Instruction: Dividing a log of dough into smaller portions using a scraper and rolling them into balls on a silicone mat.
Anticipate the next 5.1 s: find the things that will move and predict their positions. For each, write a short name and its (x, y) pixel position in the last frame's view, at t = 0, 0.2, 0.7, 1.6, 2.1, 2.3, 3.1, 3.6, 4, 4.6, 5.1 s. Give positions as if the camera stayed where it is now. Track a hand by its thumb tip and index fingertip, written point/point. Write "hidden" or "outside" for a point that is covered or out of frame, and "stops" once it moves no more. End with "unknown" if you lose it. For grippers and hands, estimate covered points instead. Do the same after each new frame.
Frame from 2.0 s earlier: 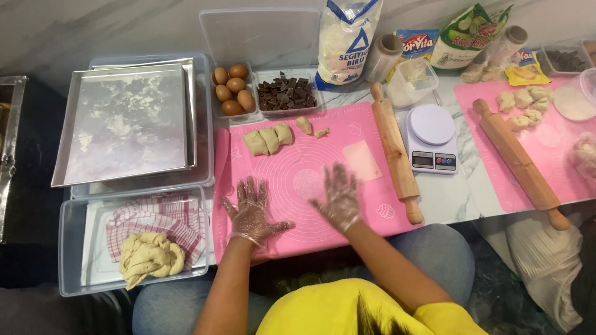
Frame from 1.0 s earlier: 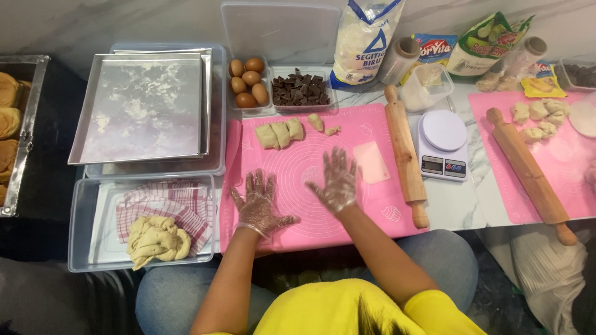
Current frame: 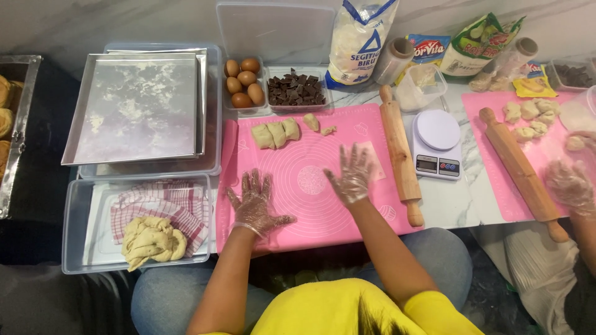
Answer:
small round dough ball: hidden hidden (323, 199) (328, 189) (331, 183) (329, 184) (319, 185) (314, 185) (317, 189) (322, 196) (323, 191)
right hand: (323, 167)/(343, 143) (295, 191)/(303, 157) (327, 195)/(335, 167) (309, 171)/(325, 148) (317, 181)/(335, 156) (293, 178)/(313, 148) (287, 213)/(292, 180) (305, 164)/(310, 143) (302, 207)/(311, 178) (307, 200)/(324, 172) (293, 217)/(307, 180)

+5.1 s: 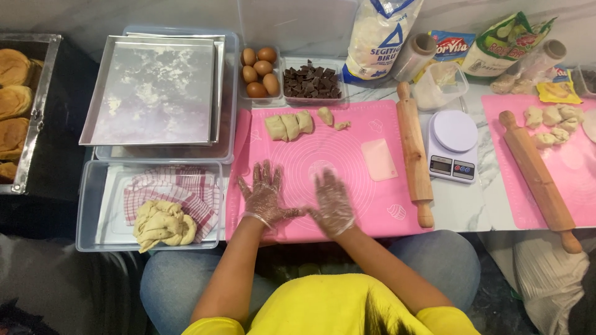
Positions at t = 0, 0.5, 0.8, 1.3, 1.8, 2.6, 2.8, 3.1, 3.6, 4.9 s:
small round dough ball: (331, 185) (333, 181) (333, 178) hidden hidden (334, 179) (330, 181) (325, 183) (318, 186) hidden
right hand: (300, 208)/(316, 173) (287, 194)/(302, 162) (320, 177)/(338, 153) (311, 198)/(328, 170) (296, 200)/(311, 167) (315, 199)/(329, 170) (309, 175)/(324, 148) (300, 204)/(305, 174) (304, 168)/(308, 145) (285, 187)/(296, 157)

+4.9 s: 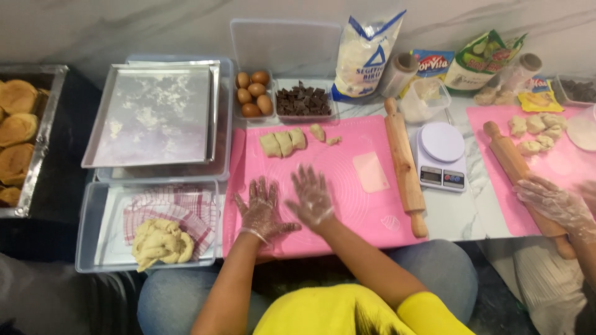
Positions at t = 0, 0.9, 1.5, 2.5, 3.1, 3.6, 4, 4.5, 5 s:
right hand: (284, 200)/(294, 171) (310, 193)/(326, 167) (312, 198)/(327, 171) (292, 197)/(298, 171) (308, 189)/(308, 171) (359, 177)/(356, 161) (300, 202)/(305, 178) (306, 186)/(320, 162) (315, 179)/(330, 156)

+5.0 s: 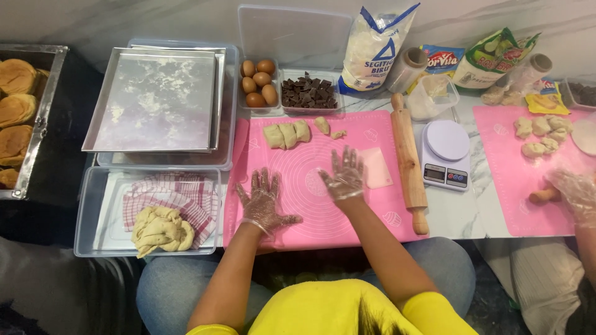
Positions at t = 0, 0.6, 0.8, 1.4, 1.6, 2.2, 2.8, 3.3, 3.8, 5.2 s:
right hand: (317, 172)/(333, 149) (316, 172)/(325, 151) (341, 154)/(334, 140) (294, 202)/(298, 177) (319, 179)/(330, 157) (312, 184)/(329, 160) (307, 202)/(309, 177) (305, 177)/(307, 158) (315, 182)/(327, 160) (334, 155)/(339, 140)

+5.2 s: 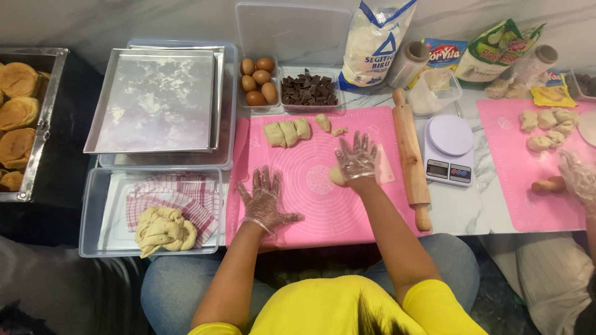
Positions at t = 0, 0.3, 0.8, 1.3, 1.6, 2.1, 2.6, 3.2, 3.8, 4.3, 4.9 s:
right hand: (337, 152)/(341, 137) (338, 155)/(333, 139) (334, 162)/(336, 145) (330, 168)/(332, 145) (322, 161)/(324, 142) (313, 180)/(324, 154) (323, 168)/(327, 147) (317, 166)/(322, 144) (342, 148)/(336, 134) (290, 192)/(289, 170) (296, 187)/(301, 162)

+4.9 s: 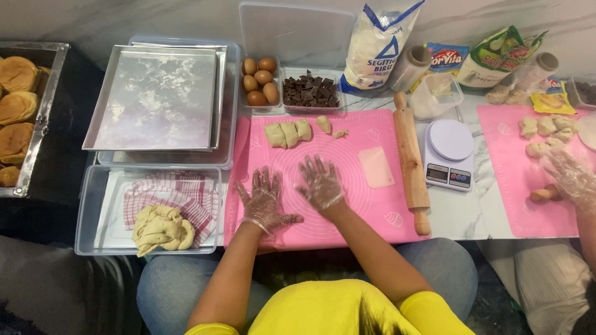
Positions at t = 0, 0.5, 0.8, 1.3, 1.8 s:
right hand: (296, 188)/(301, 163) (327, 162)/(324, 142) (296, 191)/(297, 172) (308, 188)/(309, 172) (382, 157)/(405, 136)

